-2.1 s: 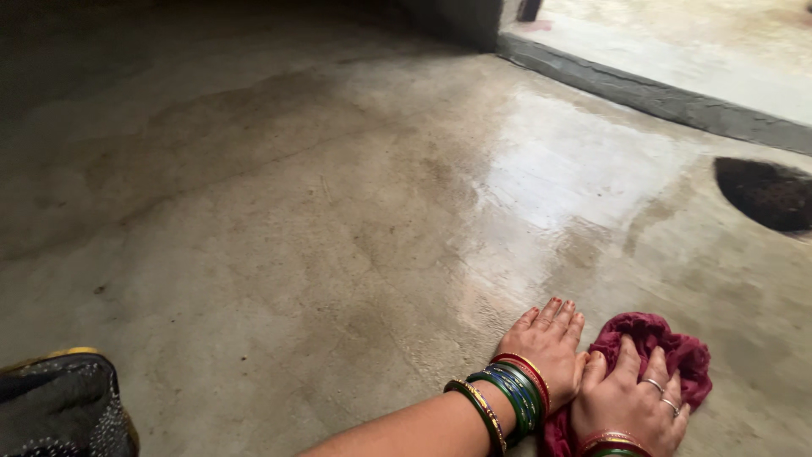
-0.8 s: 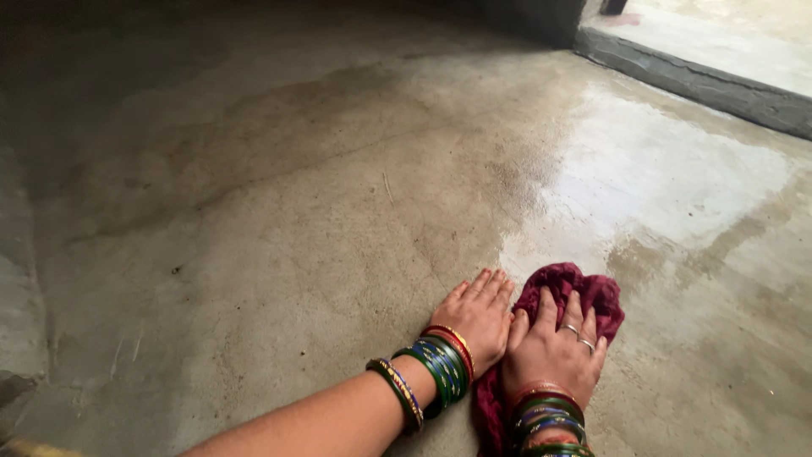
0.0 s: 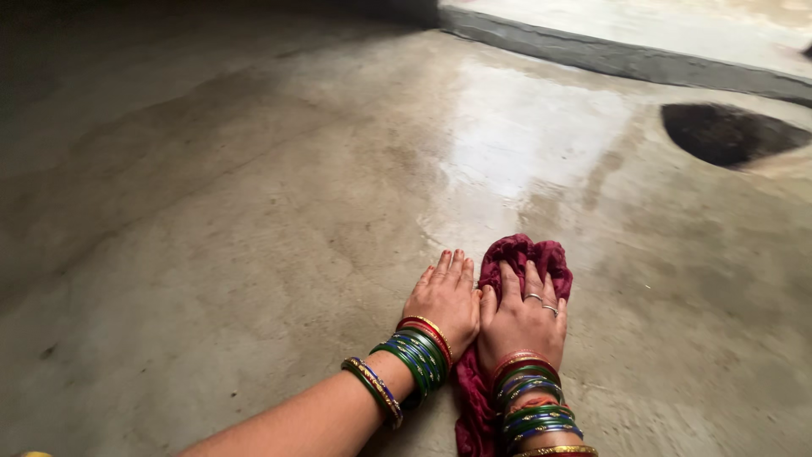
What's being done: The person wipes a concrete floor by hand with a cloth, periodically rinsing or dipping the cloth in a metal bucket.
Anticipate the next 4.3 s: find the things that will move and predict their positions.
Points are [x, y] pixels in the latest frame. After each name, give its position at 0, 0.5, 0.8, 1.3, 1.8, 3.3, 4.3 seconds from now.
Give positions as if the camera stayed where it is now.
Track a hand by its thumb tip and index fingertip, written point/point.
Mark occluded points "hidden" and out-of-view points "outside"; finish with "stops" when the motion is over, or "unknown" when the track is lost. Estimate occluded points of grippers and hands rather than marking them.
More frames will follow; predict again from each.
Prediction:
maroon cloth: [518, 300] [570, 312] [600, 317] [658, 336] [683, 350] outside outside
left hand: [477, 294]/[465, 258] [529, 303]/[519, 265] [556, 309]/[548, 272] [609, 316]/[597, 276] [635, 330]/[623, 288] outside outside
right hand: [488, 287]/[508, 262] [540, 298]/[563, 276] [569, 306]/[593, 284] [624, 314]/[649, 293] [649, 330]/[676, 309] outside outside

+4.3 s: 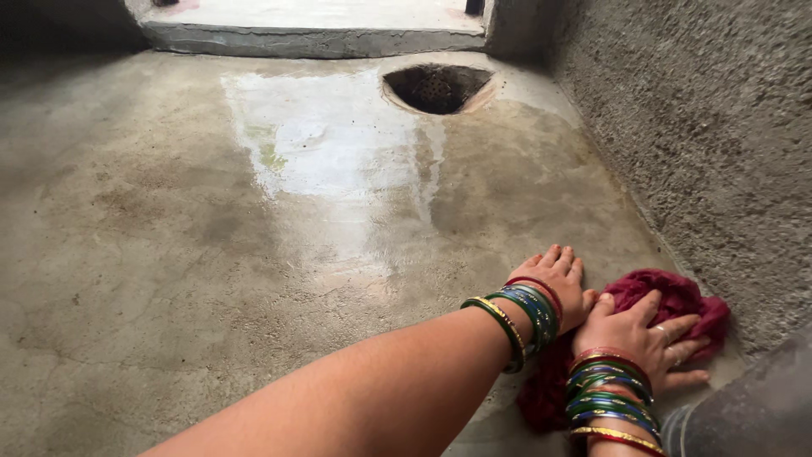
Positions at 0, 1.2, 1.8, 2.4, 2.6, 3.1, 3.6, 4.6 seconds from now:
maroon cloth: [641, 328] [593, 370] [573, 382] [542, 368] [531, 370] [498, 372] [466, 363] [407, 362]
left hand: [597, 293]/[576, 256] [538, 350]/[529, 303] [514, 376]/[504, 328] [479, 380]/[469, 330] [466, 386]/[456, 335] [436, 397]/[430, 344] [405, 396]/[398, 346] [338, 407]/[334, 354]
right hand: [607, 294]/[662, 292] [548, 348]/[602, 326] [525, 371]/[576, 347] [487, 368]/[532, 357] [478, 373]/[520, 358] [445, 381]/[486, 356] [419, 379]/[451, 355] [362, 386]/[389, 358]

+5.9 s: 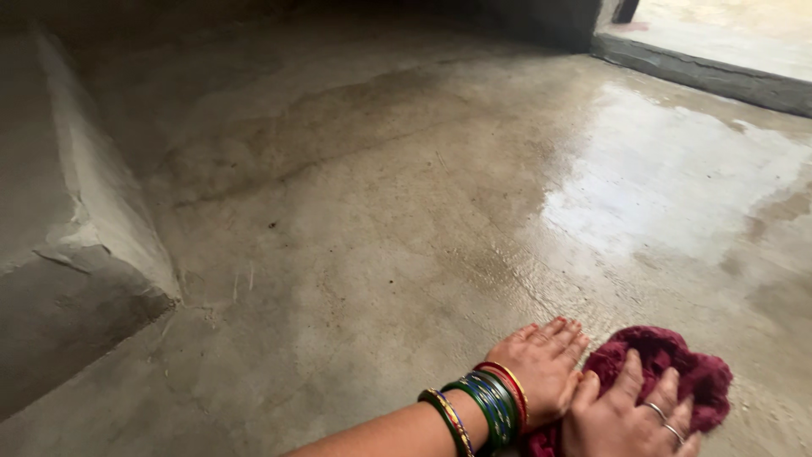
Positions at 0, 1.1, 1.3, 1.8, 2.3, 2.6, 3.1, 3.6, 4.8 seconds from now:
maroon cloth: [648, 381] [640, 396] [631, 395] [583, 362] [512, 327] [481, 316] [424, 299] [420, 303] [524, 384]
left hand: [576, 376]/[581, 334] [564, 386]/[571, 343] [556, 381]/[564, 339] [505, 361]/[516, 321] [443, 329]/[452, 293] [415, 325]/[423, 287] [371, 307]/[378, 272] [374, 310]/[376, 275] [473, 383]/[473, 332]
right hand: [591, 376]/[628, 368] [587, 379]/[629, 364] [576, 378]/[623, 365] [536, 356]/[568, 351] [470, 322]/[502, 302] [439, 316]/[472, 288] [387, 298]/[422, 266] [387, 301]/[416, 269] [485, 374]/[521, 338]

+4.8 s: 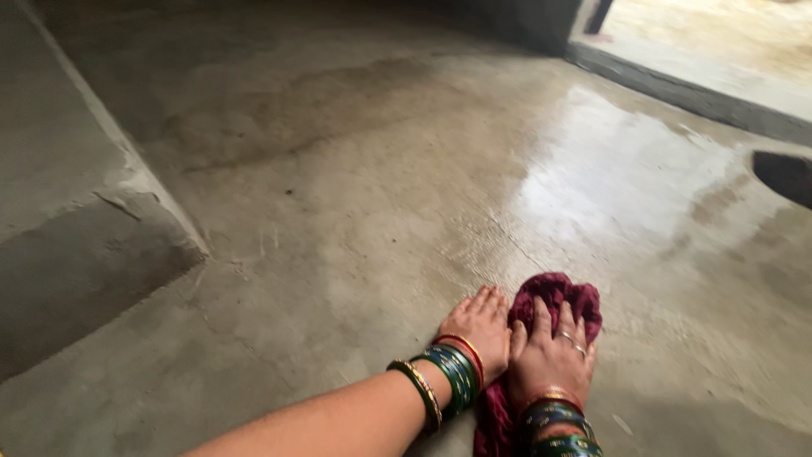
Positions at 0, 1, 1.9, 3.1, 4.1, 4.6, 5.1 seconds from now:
maroon cloth: [548, 330] [617, 332] [651, 348] [731, 402] [753, 402] outside outside
left hand: [509, 332]/[502, 294] [577, 322]/[568, 286] [611, 339]/[598, 301] [708, 387]/[696, 353] [759, 406]/[716, 369] outside outside
right hand: [518, 325]/[543, 296] [590, 315]/[614, 292] [623, 334]/[645, 313] [714, 414]/[754, 384] [737, 428]/[758, 405] outside outside

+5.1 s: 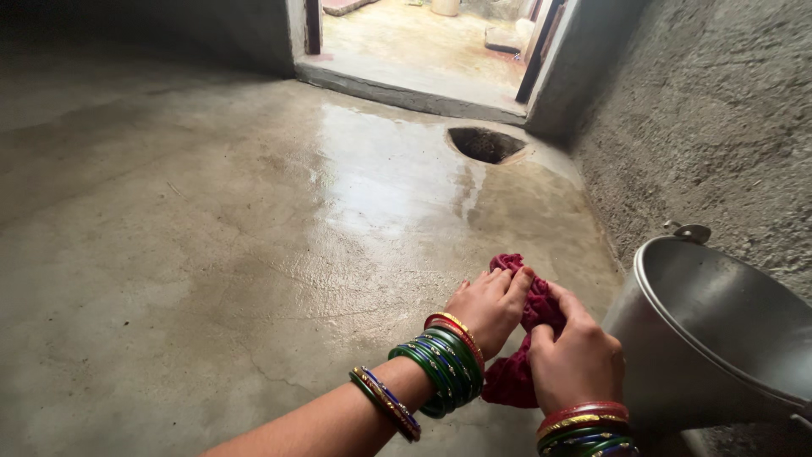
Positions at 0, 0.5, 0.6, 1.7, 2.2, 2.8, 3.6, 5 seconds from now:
maroon cloth: [527, 324] [574, 304] [581, 301] [774, 246] [716, 287] [686, 317] [689, 331] [707, 313]
left hand: [513, 303]/[525, 265] [565, 255]/[569, 223] [575, 249]/[581, 210] [784, 124]/[746, 224] [751, 167]/[709, 209] [712, 231]/[675, 258] [706, 257]/[669, 270] [706, 246]/[674, 276]
right hand: [544, 324]/[549, 283] [597, 288]/[603, 242] [607, 283]/[617, 235] [811, 195]/outside [736, 252]/[745, 231] [691, 274]/[700, 248] [672, 300]/[675, 291] [702, 270]/[686, 255]

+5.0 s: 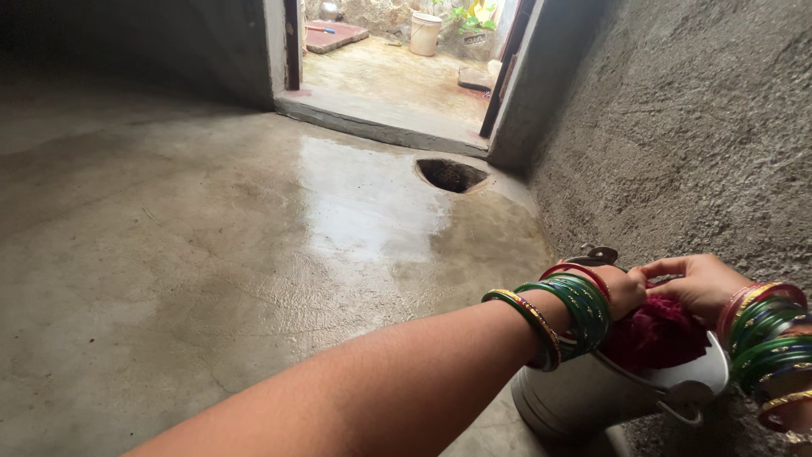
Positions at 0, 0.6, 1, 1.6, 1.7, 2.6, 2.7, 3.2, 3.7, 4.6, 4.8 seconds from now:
maroon cloth: [653, 333] [666, 297] [658, 264] [611, 244] [596, 249] [486, 322] [472, 326] [416, 343] [410, 347] [411, 355] [410, 355]
left hand: [646, 271]/[623, 298] [658, 242]/[640, 274] [650, 207]/[634, 243] [594, 182]/[574, 216] [577, 189]/[564, 219] [471, 284]/[472, 289] [458, 300]/[460, 302] [413, 356]/[413, 358] [396, 382]/[400, 366] [384, 405]/[388, 371] [383, 405]/[386, 370]
right hand: [648, 293]/[635, 279] [667, 257]/[651, 246] [659, 221]/[642, 209] [604, 199]/[588, 186] [589, 205]/[575, 192] [480, 289]/[473, 275] [469, 294]/[462, 278] [422, 363]/[423, 340] [403, 385]/[412, 356] [402, 351]/[407, 323] [402, 350]/[407, 324]

